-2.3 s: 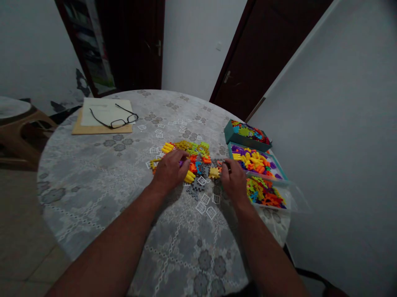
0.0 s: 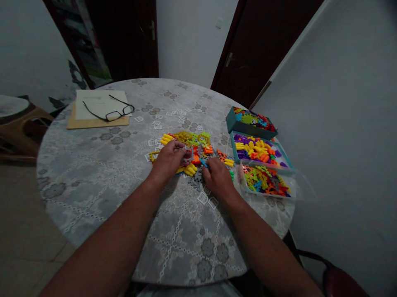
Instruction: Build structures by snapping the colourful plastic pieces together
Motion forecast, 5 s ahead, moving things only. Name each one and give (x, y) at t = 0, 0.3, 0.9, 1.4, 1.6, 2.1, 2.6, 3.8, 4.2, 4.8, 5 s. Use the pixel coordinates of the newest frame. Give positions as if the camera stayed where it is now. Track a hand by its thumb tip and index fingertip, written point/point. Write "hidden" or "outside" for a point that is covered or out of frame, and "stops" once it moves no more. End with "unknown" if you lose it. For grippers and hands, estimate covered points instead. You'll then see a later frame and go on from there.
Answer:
blue ring-shaped toothed piece: (203, 163) (209, 160) (192, 152) (190, 151) (190, 151) (191, 152) (199, 155) (182, 147) (182, 147) (186, 148) (191, 151)
grey lattice toothed piece: (195, 181) (195, 181) (195, 181) (195, 181) (195, 181) (203, 174) (207, 166) (190, 152) (190, 152) (195, 153) (198, 156)
solid grey toothed square: hidden hidden hidden hidden hidden hidden hidden hidden (198, 178) (204, 174) (208, 174)
left hand: (186, 150)/(184, 148) (192, 154)/(192, 151) (192, 153)/(189, 146) (189, 151)/(187, 144) (190, 151)/(187, 144) (190, 152)/(188, 144) (200, 158)/(200, 149) (186, 150)/(183, 142) (188, 150)/(184, 141) (191, 152)/(188, 145) (196, 156)/(194, 148)
right hand: (206, 167)/(204, 167) (210, 162)/(210, 157) (211, 174)/(202, 167) (217, 180)/(211, 182) (207, 181)/(205, 178) (208, 173)/(206, 176) (214, 163)/(210, 167) (211, 174)/(210, 175) (188, 194)/(194, 186) (212, 173)/(210, 176) (216, 166)/(213, 171)

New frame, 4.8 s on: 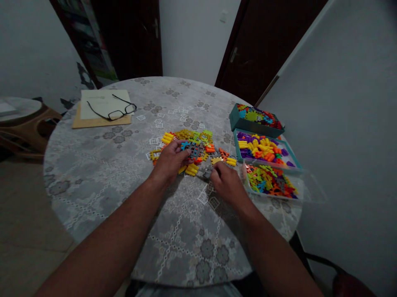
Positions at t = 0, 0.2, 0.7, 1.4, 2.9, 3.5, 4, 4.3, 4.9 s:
blue ring-shaped toothed piece: (187, 147) (191, 150) (189, 147) (202, 159) hidden hidden hidden hidden hidden
grey lattice toothed piece: (195, 152) (198, 154) (198, 152) (210, 163) hidden hidden hidden hidden hidden
left hand: (192, 151)/(189, 143) (197, 154)/(195, 147) (196, 152)/(193, 143) (212, 162)/(207, 154) (202, 163)/(205, 164) (197, 158)/(199, 160) (199, 162)/(205, 164) stops
right hand: (213, 172)/(211, 175) (217, 165)/(215, 170) (237, 160)/(232, 163) (256, 175)/(253, 168) (246, 105)/(246, 106) (226, 118)/(225, 116) (213, 118)/(216, 117) (214, 119)/(215, 119) (253, 103)/(253, 105)

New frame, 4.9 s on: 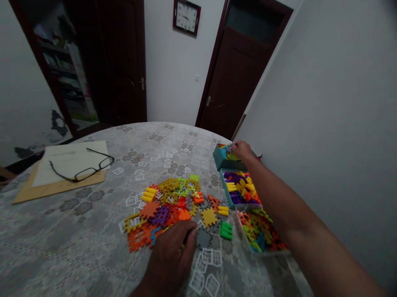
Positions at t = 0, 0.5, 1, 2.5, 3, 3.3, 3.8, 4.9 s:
solid yellow toothed square: (209, 216) (209, 216) (209, 216) (180, 211) (175, 210) stops
yellow triple-tube piece: (223, 210) (223, 210) (223, 210) hidden hidden (214, 228) (214, 223) (265, 187)
left hand: (194, 232)/(199, 231) (178, 219)/(182, 219) (165, 206)/(167, 206) (183, 214)/(180, 213) (180, 211)/(175, 215) (181, 211)/(177, 208) (179, 211)/(178, 200) (180, 213)/(178, 200)
right hand: (234, 145)/(234, 147) (234, 149)/(235, 150) (220, 175)/(217, 172) (224, 222)/(216, 211) (222, 247)/(219, 226) (217, 240)/(208, 224) (215, 235)/(211, 218) (268, 193)/(264, 187)

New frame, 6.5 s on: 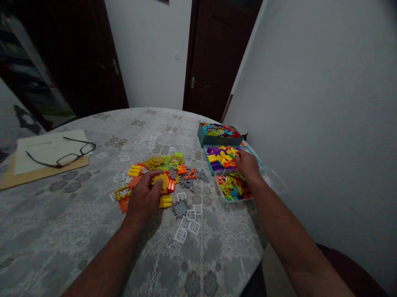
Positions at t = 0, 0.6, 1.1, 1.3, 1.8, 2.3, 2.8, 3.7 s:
solid grey toothed square: (181, 209) (181, 209) (181, 209) (181, 209) (181, 209) (181, 209) (181, 209) (185, 200)
solid yellow toothed square: (161, 181) (162, 182) (160, 182) (161, 182) (161, 182) (158, 181) (160, 182) (175, 191)
green triple-tube piece: (234, 154) (223, 163) stops
small grey toothed piece: (187, 184) (187, 184) (187, 184) (194, 187) (197, 178) (219, 174) hidden hidden
left hand: (162, 179)/(162, 174) (161, 180)/(162, 174) (160, 180)/(161, 174) (159, 180)/(161, 173) (160, 180)/(162, 174) (159, 179)/(159, 171) (159, 181)/(161, 174) (176, 189)/(178, 181)
right hand: (238, 156)/(237, 155) (196, 198)/(192, 192) (192, 192)/(192, 192) (197, 183)/(195, 188) (197, 179)/(196, 184) (217, 176)/(215, 172) (225, 185)/(221, 180) (183, 206)/(181, 188)

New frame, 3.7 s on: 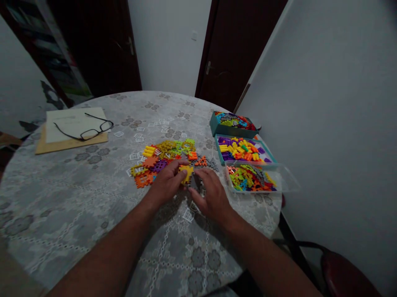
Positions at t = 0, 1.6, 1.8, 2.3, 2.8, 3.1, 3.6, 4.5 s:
solid grey toothed square: (195, 183) hidden (171, 162) (170, 162) (172, 163) (175, 164) (184, 169) (185, 172)
orange cross-shaped toothed piece: (202, 162) (237, 171) hidden hidden hidden hidden hidden hidden
bunch of grey toothed pieces: (197, 167) (197, 167) (197, 167) (196, 166) (199, 174) (202, 172) (200, 170) (210, 167)
right hand: (193, 188)/(193, 171) (235, 179)/(235, 178) (251, 175)/(250, 172) (196, 176)/(197, 172) (202, 176)/(199, 173) (204, 175)/(200, 166) (205, 167)/(205, 163) (207, 167)/(207, 165)

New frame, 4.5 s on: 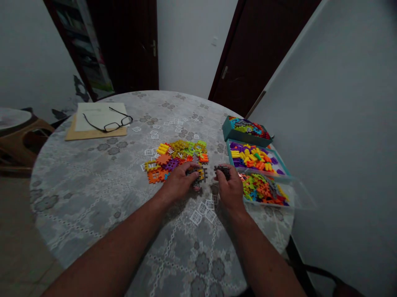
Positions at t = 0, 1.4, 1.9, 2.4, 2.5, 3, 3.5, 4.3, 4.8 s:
bunch of grey toothed pieces: (222, 172) (238, 151) (267, 127) hidden hidden hidden hidden hidden hidden
left hand: (202, 174)/(202, 168) (205, 169)/(203, 169) (203, 172)/(200, 176) (203, 174)/(201, 178) (204, 174)/(201, 178) (204, 174)/(202, 179) (205, 176)/(202, 180) (206, 176)/(204, 180) (201, 172)/(201, 175)
right hand: (219, 171)/(219, 169) (242, 149)/(241, 141) (268, 129)/(266, 125) (259, 136)/(259, 125) (257, 137)/(258, 124) (262, 140)/(264, 140) (260, 144)/(259, 144) (256, 130)/(253, 127) (257, 135)/(251, 134)

